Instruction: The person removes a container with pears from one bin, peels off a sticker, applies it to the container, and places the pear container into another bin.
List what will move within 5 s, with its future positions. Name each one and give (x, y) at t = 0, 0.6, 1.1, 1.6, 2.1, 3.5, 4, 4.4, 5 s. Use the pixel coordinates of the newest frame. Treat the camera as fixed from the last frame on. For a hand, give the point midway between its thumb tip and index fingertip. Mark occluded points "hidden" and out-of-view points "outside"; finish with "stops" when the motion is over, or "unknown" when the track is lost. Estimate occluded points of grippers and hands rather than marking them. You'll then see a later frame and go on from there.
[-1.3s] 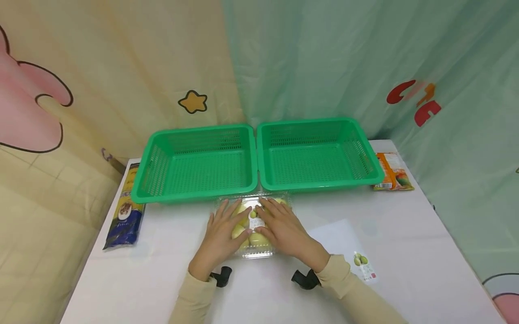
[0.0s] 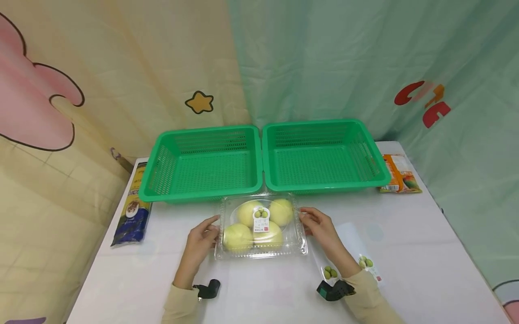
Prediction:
clear plastic container of pears: (259, 226) (260, 226) (259, 226) (260, 230) (263, 230) (268, 228) (273, 225) (279, 216) (279, 207)
left hand: (216, 223) (216, 223) (216, 222) (216, 226) (217, 225) (218, 227) (219, 224) (225, 219) (225, 209)
right hand: (299, 213) (299, 214) (298, 215) (301, 217) (303, 218) (313, 216) (321, 210) (328, 202) (329, 190)

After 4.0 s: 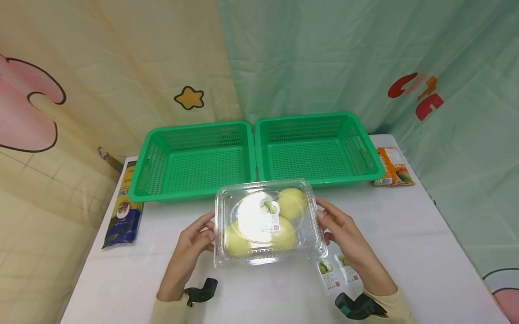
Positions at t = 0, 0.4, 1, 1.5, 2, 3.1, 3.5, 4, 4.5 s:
clear plastic container of pears: (268, 223) (274, 214) (274, 204) (279, 193) (281, 185) (295, 162) (298, 155) (306, 148) (309, 152)
left hand: (213, 224) (219, 218) (218, 208) (223, 194) (226, 185) (245, 158) (255, 149) (265, 144) (274, 148)
right hand: (315, 207) (323, 198) (323, 186) (327, 175) (328, 168) (341, 145) (339, 140) (340, 132) (340, 139)

